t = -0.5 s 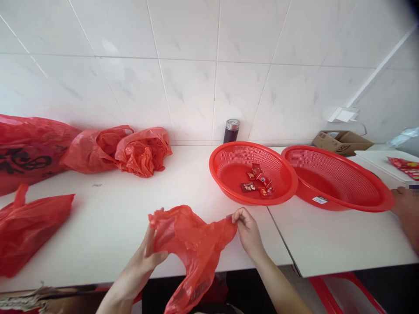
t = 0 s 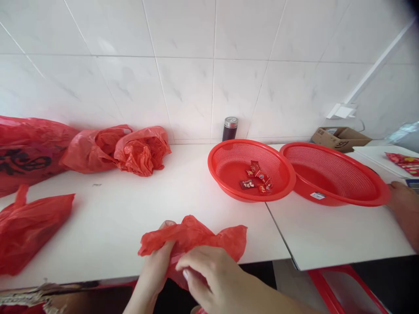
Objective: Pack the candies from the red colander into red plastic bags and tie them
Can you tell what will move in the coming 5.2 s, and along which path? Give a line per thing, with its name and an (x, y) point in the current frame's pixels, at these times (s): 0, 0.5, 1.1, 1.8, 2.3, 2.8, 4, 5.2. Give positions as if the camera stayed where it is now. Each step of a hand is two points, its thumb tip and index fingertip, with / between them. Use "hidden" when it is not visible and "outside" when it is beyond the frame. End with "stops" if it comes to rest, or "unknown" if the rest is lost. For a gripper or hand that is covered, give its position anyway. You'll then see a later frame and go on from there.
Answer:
small red plastic bag: (194, 242) (189, 240) (217, 239) (227, 233) (232, 237) (207, 229) (211, 235) (164, 264)
handful of wrapped candies: (255, 176) (255, 176) (255, 176) (249, 180) (223, 225) (211, 222) (208, 227) (175, 256)
orange-red wrapped candies: (264, 188) (264, 188) (264, 188) (264, 188) (264, 188) (264, 188) (210, 204) hidden
left hand: (182, 229)/(176, 238) (153, 232)/(159, 230) (174, 221)/(186, 220) (179, 217)/(191, 216) (190, 216)/(203, 213) (168, 215)/(177, 212) (167, 216)/(168, 213) unknown
right hand: (193, 272)/(176, 273) (240, 238)/(211, 216) (246, 182)/(236, 161) (249, 190)/(243, 180) (227, 243)/(212, 224) (231, 239)/(206, 224) (214, 208)/(206, 202) (262, 181)/(254, 187)

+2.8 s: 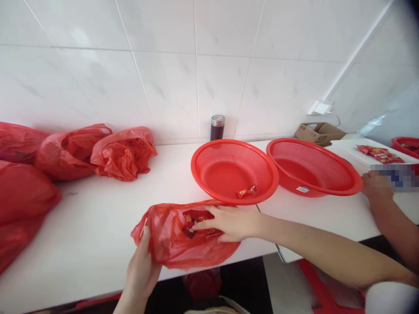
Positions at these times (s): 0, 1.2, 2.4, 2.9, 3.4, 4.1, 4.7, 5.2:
small red plastic bag: (189, 235) (197, 240) (134, 275) (145, 239) (162, 236) (171, 230) (158, 229) (178, 219)
handful of wrapped candies: (198, 224) (194, 231) (147, 274) hidden hidden hidden hidden hidden
orange-red wrapped candies: (247, 192) (192, 208) hidden hidden hidden hidden hidden hidden
left hand: (151, 222)/(162, 217) (148, 224)/(150, 220) unknown
right hand: (219, 240)/(193, 228) (198, 211)/(190, 205) (241, 181)/(233, 189) (223, 167)/(220, 172) (213, 165)/(206, 170) (183, 175)/(171, 168) (177, 207)/(168, 216) (179, 185)/(165, 178)

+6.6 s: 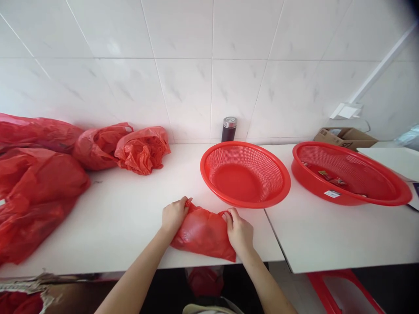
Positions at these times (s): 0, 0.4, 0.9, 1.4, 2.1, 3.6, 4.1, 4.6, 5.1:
small red plastic bag: (204, 233) (206, 231) (210, 230) (212, 229) (169, 219) hidden hidden hidden hidden
red bag of crumpled bags: (142, 150) (142, 150) (142, 150) (142, 150) (142, 150) (142, 150) (142, 150) (143, 150) (166, 149)
large filled red plastic bag: (41, 179) (41, 179) (41, 179) (41, 179) (41, 179) (40, 176) (39, 178) (50, 179) (54, 178)
left hand: (189, 201)/(187, 206) (190, 200)/(186, 205) (186, 198)/(183, 205) (184, 195)/(184, 200) (171, 202)/(166, 206) (55, 173)/(36, 176) (53, 181)/(42, 181) (56, 185)/(47, 183) (56, 184)/(48, 182)
right hand: (228, 214)/(227, 216) (233, 214)/(231, 215) (250, 217)/(248, 224) (258, 220)/(253, 225) (246, 236)/(243, 226) (178, 210)/(178, 214) (106, 162)/(109, 152) (119, 161)/(122, 160) (146, 150)/(147, 150)

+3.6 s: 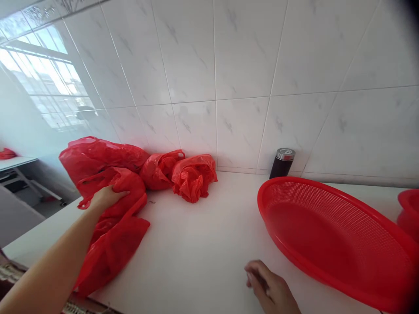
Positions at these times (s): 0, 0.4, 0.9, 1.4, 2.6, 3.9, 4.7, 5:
red plastic colander: (340, 240) (340, 240) (340, 240) (340, 240) (340, 240) (329, 231) (326, 229) (326, 229)
red bag of crumpled bags: (194, 177) (194, 177) (199, 177) (219, 178) (239, 179) stops
stuffed red bag with handles: (160, 170) (160, 170) (160, 170) (160, 170) (185, 167) (195, 171) stops
large filled red plastic bag: (118, 190) (117, 191) (122, 193) (125, 192) (154, 173) stops
left hand: (130, 190)/(117, 190) (127, 197)/(120, 195) (128, 202)/(123, 197) (129, 200)/(123, 197) (182, 185)/(178, 182) (247, 234)/(241, 221) (271, 256)/(257, 240) (269, 246)/(256, 234)
right hand: (241, 263)/(239, 268) (167, 185)/(169, 176) (176, 185)/(177, 184) (198, 176)/(198, 175) (195, 179)/(196, 169) (322, 191)/(309, 178) outside outside

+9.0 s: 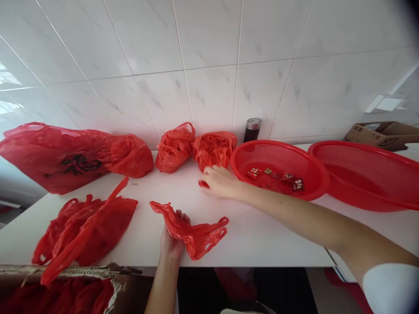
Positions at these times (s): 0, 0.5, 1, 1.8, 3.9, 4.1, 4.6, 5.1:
small red plastic bag: (192, 232) (201, 221) (224, 229) (219, 238) (269, 230) (266, 233) (264, 234) (264, 237)
crumpled red plastic bag: (209, 170) (218, 174) stops
handful of red candy packets: (274, 184) (274, 184) (274, 184) (274, 184) (265, 188) (270, 177) (257, 227) (262, 234)
left hand: (174, 213)/(174, 213) (182, 210)/(187, 210) (220, 233)/(203, 209) (197, 229)/(196, 222) (238, 218)/(235, 205) (237, 219)/(233, 206) (241, 222)/(229, 202) (232, 218)/(219, 199)
right hand: (202, 187)/(202, 182) (237, 206)/(237, 218) (238, 209)/(238, 225) (262, 222)/(245, 213) (272, 202)/(260, 184) (271, 187)/(269, 176) (257, 229)/(249, 209) (313, 235)/(278, 212)

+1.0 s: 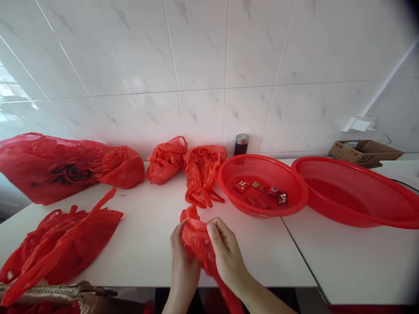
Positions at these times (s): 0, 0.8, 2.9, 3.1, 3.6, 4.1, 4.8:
small red plastic bag: (200, 244) (197, 254) (244, 245) (242, 249) (239, 249) (239, 253) (253, 255)
handful of red candy packets: (259, 200) (259, 200) (251, 202) (254, 191) (238, 242) (241, 250) (244, 252)
left hand: (199, 249)/(184, 223) (173, 244)/(175, 237) (214, 232)/(215, 219) (213, 234)/(213, 220) (217, 236)/(210, 216) (208, 232)/(200, 213) (216, 232)/(208, 212)
right hand: (212, 223)/(212, 240) (243, 238)/(226, 228) (256, 216)/(246, 198) (253, 201)/(253, 190) (235, 245)/(230, 224) (283, 250)/(254, 227) (251, 204)/(239, 181)

